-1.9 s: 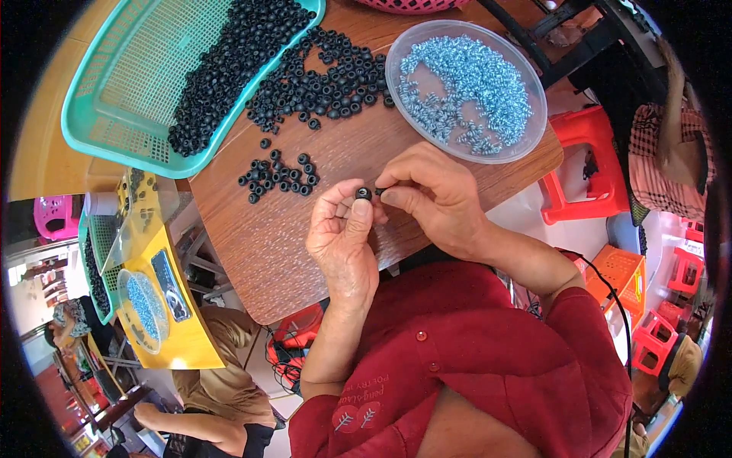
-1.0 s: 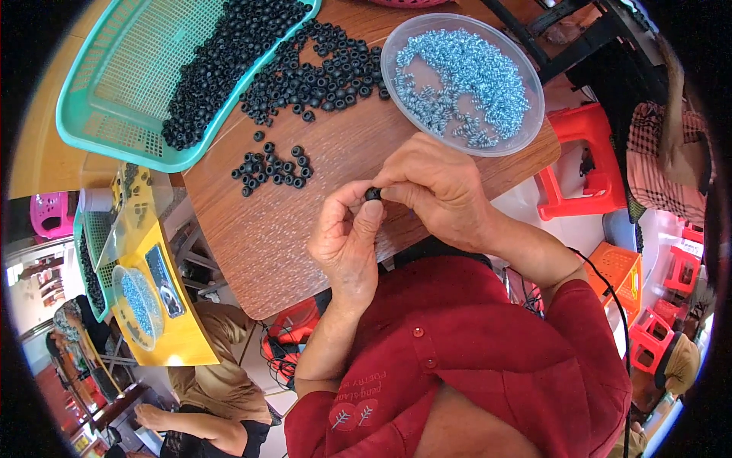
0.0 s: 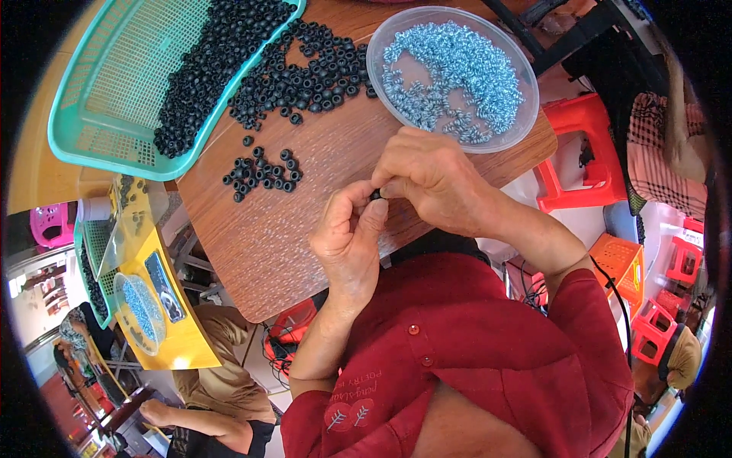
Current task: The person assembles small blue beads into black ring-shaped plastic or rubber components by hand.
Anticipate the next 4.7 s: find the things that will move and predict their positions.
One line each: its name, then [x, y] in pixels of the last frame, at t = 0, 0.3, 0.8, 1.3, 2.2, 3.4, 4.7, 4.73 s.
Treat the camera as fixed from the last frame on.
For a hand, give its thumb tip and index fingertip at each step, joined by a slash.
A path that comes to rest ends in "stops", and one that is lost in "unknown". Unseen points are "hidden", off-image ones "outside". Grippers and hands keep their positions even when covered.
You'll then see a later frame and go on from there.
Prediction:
black ring-shaped shell: [376, 195] [378, 193] [380, 189] [381, 185] [383, 176] hidden hidden hidden
left hand: [379, 205]/[371, 189] [382, 202]/[374, 185] [371, 197]/[371, 189] [359, 185]/[377, 183] [360, 193]/[366, 189] [224, 118]/[226, 105] [284, 141]/[282, 122] [287, 140]/[283, 121]
right hand: [390, 190]/[384, 180] [387, 190]/[385, 182] [395, 203]/[385, 188] [383, 203]/[381, 174] [390, 191]/[385, 176] outside [401, 60]/[394, 44] [399, 65]/[392, 48]

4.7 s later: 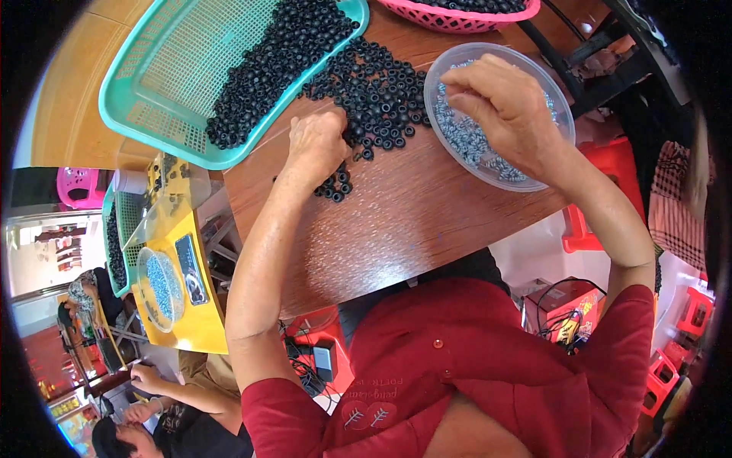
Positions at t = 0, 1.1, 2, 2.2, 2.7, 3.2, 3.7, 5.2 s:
black ring-shaped shell: hidden [393, 180] [391, 192] [392, 200] [394, 206] [379, 198] [397, 195] [414, 206]
left hand: [339, 151]/[337, 133] [383, 177]/[382, 167] [389, 199]/[383, 181] [395, 209]/[384, 188] [397, 215]/[388, 197] [380, 202]/[375, 195] [386, 199]/[397, 192] [406, 207]/[415, 202]
right hand: [457, 102]/[454, 86] [415, 199]/[414, 176] [412, 209]/[413, 193] [408, 209]/[409, 198] [406, 212]/[399, 199] [413, 213]/[419, 207] [467, 130]/[467, 123] [473, 111]/[471, 106]

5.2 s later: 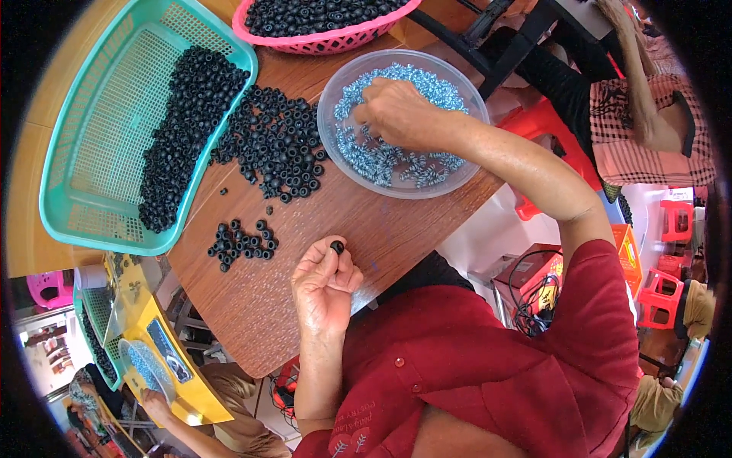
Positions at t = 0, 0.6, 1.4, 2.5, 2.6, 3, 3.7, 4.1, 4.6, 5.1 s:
black ring-shaped shell: [336, 246] [337, 249] [332, 251] [304, 248] [303, 248] [316, 254] [323, 254] [326, 255] [331, 252] [333, 254]
left hand: [328, 250]/[337, 241] [328, 254]/[337, 243] [325, 258]/[327, 244] [292, 259]/[302, 245] [293, 260]/[303, 245] [313, 262]/[312, 246] [319, 264]/[320, 246] [323, 261]/[322, 246] stops
right hand: [375, 128]/[372, 123] [374, 135]/[368, 137] [350, 256]/[345, 246] [328, 269]/[317, 265] [327, 269]/[316, 265] [334, 258]/[329, 250] [339, 248]/[324, 244] [341, 251]/[323, 249] [338, 253]/[327, 247] [345, 268]/[328, 242]

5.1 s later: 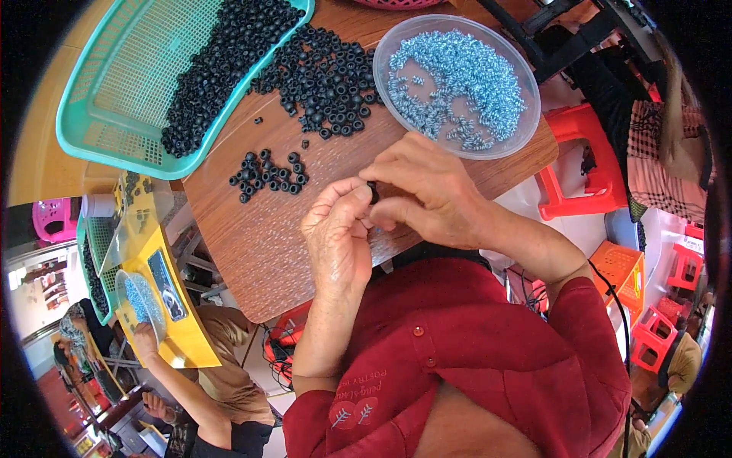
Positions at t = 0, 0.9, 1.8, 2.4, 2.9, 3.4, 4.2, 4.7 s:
black ring-shaped shell: hidden hidden hidden hidden [356, 188] [378, 193] [389, 203] hidden
left hand: [360, 192]/[364, 182] [370, 196]/[380, 191] [321, 150]/[314, 133] [326, 141]/[316, 132] [348, 187]/[351, 182] [368, 191]/[376, 185] [384, 203]/[390, 194] unknown
right hand: [381, 208]/[372, 175] [378, 206]/[373, 174] outside outside [467, 92]/[463, 83] [465, 111]/[448, 106] [454, 97]/[444, 92] [449, 95]/[434, 92]

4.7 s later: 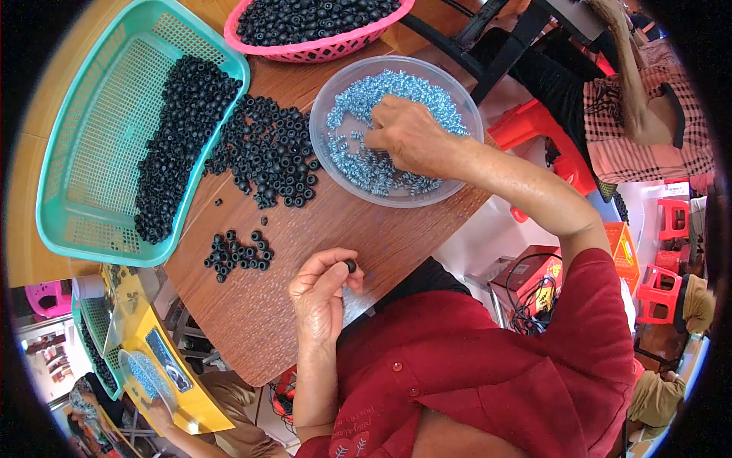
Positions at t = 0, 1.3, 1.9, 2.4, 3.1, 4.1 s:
black ring-shaped shell: hidden [348, 263] [345, 248] [317, 258] [321, 259] [297, 275]
small blue bead: hidden hidden [348, 236] [329, 248] [320, 259] hidden
right hand: [390, 143]/[375, 144] [386, 139]/[387, 137] [354, 230]/[347, 230] [343, 243]/[330, 237] [332, 258]/[322, 256] [273, 218]/[262, 219]

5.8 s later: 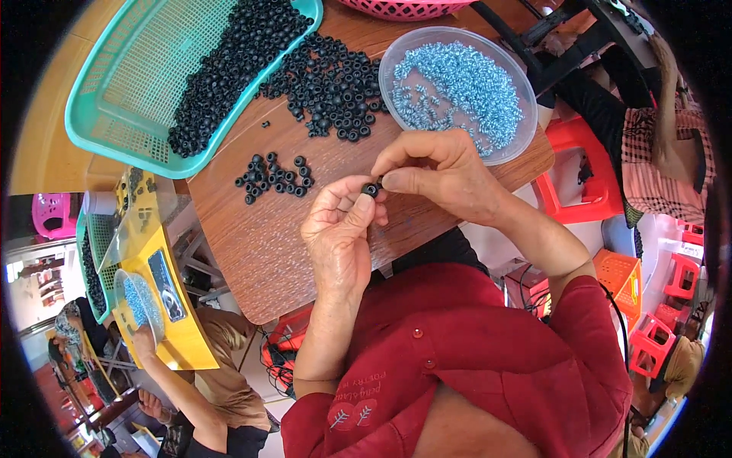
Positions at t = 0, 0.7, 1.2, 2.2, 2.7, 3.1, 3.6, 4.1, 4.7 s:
black ring-shaped shell: [371, 190] [388, 194] [394, 204] [401, 192] [398, 201] [399, 204] [396, 198] hidden hidden
left hand: [366, 198]/[363, 181] [387, 198]/[381, 180] [383, 205]/[383, 193] [378, 193]/[392, 189] [385, 197]/[401, 203] [386, 198]/[403, 207] [384, 198]/[400, 202] [302, 173]/[289, 161] [286, 113]/[284, 101]
right hand: [389, 187]/[379, 180] [399, 194]/[398, 188] [413, 210]/[402, 195] [405, 206]/[405, 177] [408, 218]/[402, 191] [409, 222]/[404, 199] [409, 212]/[403, 190] outside [450, 5]/outside

